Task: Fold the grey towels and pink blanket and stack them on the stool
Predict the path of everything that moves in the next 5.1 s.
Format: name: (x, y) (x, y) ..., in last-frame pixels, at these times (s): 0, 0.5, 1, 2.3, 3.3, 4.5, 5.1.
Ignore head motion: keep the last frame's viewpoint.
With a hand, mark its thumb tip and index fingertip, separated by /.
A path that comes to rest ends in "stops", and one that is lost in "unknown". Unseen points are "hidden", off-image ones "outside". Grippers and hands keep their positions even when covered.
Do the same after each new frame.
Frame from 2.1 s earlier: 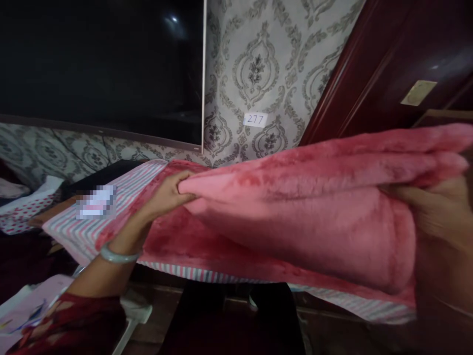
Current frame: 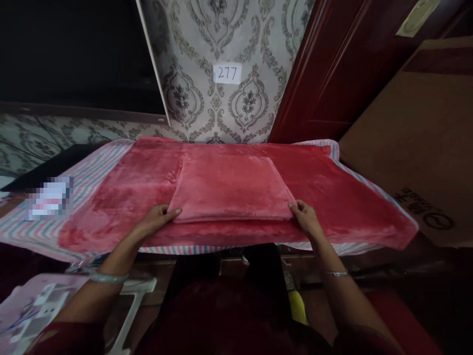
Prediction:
left hand: (184, 211)/(176, 219) (183, 175)/(181, 181) unknown
right hand: (287, 205)/(288, 208) (276, 181)/(275, 179) (261, 158)/(261, 159) (278, 192)/(280, 182) (239, 196)/(241, 182) (245, 212)/(244, 198) (220, 190)/(220, 175)

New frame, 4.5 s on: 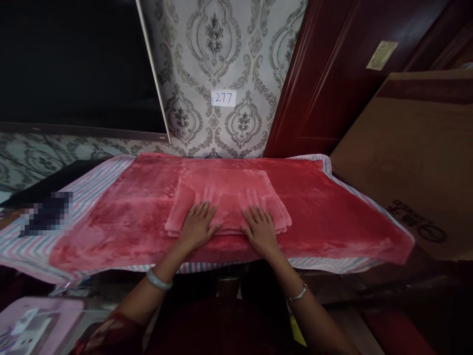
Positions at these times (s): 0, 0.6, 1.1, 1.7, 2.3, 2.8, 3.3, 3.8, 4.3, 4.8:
folded pink plush blanket: (226, 199) (226, 199) (226, 199) (226, 199) (226, 200) (233, 180) (222, 216) (222, 222) stops
left hand: (218, 224)/(216, 207) (205, 207)/(201, 193) (205, 210)/(201, 196) (200, 219)/(198, 205) (176, 230)/(188, 215) (156, 175)/(161, 162) (173, 149)/(170, 145) (209, 203)/(208, 190) (209, 205)/(208, 191) (197, 200)/(195, 189)
right hand: (242, 226)/(241, 211) (217, 203)/(217, 189) (214, 210)/(215, 197) (244, 241)/(237, 223) (276, 229)/(269, 211) (308, 178)/(304, 164) (285, 158)/(280, 156) (231, 203)/(231, 191) (233, 203)/(232, 193) (248, 202)/(247, 192)

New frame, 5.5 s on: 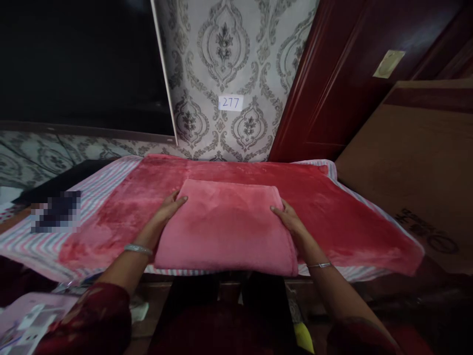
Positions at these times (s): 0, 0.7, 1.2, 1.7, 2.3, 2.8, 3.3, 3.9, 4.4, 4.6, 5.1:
folded pink plush blanket: (228, 224) (231, 205) stops
left hand: (192, 197)/(188, 192) (220, 209)/(221, 196) (220, 215)/(221, 201) (226, 202)/(228, 196) (236, 199)/(239, 190) (236, 198)/(239, 188) (236, 199)/(238, 188) (224, 194)/(228, 188) (210, 201)/(216, 193) (211, 201)/(216, 192) (206, 198)/(211, 189)
right hand: (270, 206)/(270, 196) (234, 209)/(232, 196) (233, 217)/(229, 204) (240, 228)/(233, 216) (225, 229)/(219, 214) (234, 239)/(226, 225) (251, 227)/(244, 212) (223, 239)/(216, 220) (202, 255)/(191, 236) (202, 270)/(191, 247) (181, 247)/(174, 227)

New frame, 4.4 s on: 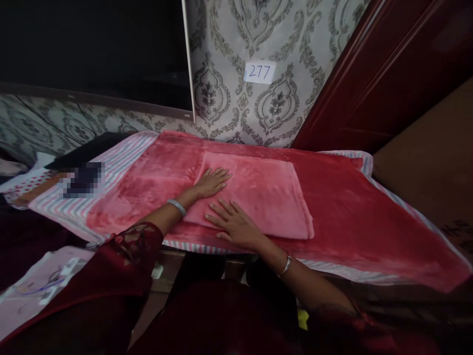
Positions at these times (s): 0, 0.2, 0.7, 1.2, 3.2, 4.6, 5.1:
folded pink plush blanket: (249, 193) (249, 193) (249, 193) (249, 193) (242, 185) stops
left hand: (225, 184)/(231, 176) (226, 184)/(231, 176) (221, 181)/(227, 171) (217, 177)/(221, 168) (201, 130)/(196, 137) (236, 197)/(243, 197) (216, 217)/(221, 203)
right hand: (214, 237)/(205, 217) (214, 251)/(204, 228) (195, 227)/(188, 207) (206, 251)/(197, 228) (304, 149)/(298, 156) (245, 208)/(233, 195) (222, 191)/(216, 177)

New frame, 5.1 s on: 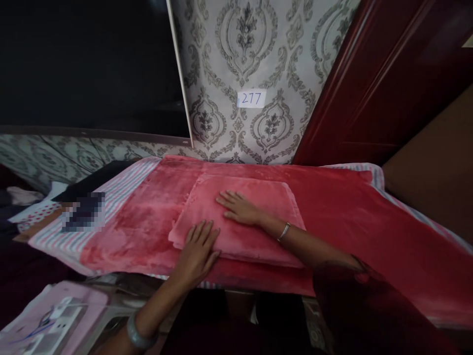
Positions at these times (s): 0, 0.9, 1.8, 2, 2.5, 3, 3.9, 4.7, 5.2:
left hand: (215, 249)/(220, 232) (182, 223)/(183, 218) (284, 185)/(280, 182) (287, 187)/(277, 185) (284, 184)/(276, 183) (283, 185)/(286, 185) (280, 187)/(285, 182) (250, 191)/(257, 189) (235, 184)/(242, 180)
right hand: (221, 218)/(215, 202) (192, 265)/(182, 246) (255, 246)/(246, 225) (255, 246)/(246, 225) (260, 254)/(248, 230) (262, 217)/(254, 204) (269, 263)/(252, 237) (241, 266)/(223, 247) (227, 240)/(214, 222)

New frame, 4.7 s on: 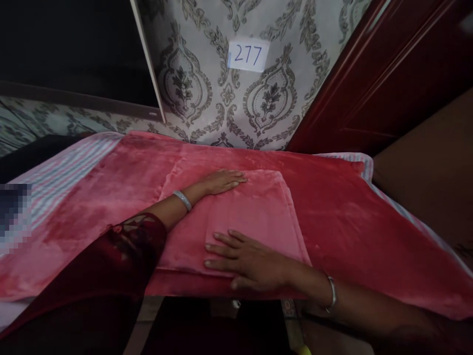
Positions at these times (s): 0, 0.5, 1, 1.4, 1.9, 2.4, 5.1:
left hand: (238, 184)/(247, 181) (221, 176)/(230, 170) (206, 182)/(215, 177) (205, 182)/(214, 175) (193, 183)/(201, 175) (209, 181)/(210, 167) unknown
right hand: (227, 288)/(205, 262) (209, 257)/(193, 231) (182, 256)/(168, 232) (176, 288)/(156, 259) (150, 288)/(135, 262) (224, 207)/(220, 188) (297, 254)/(298, 216)

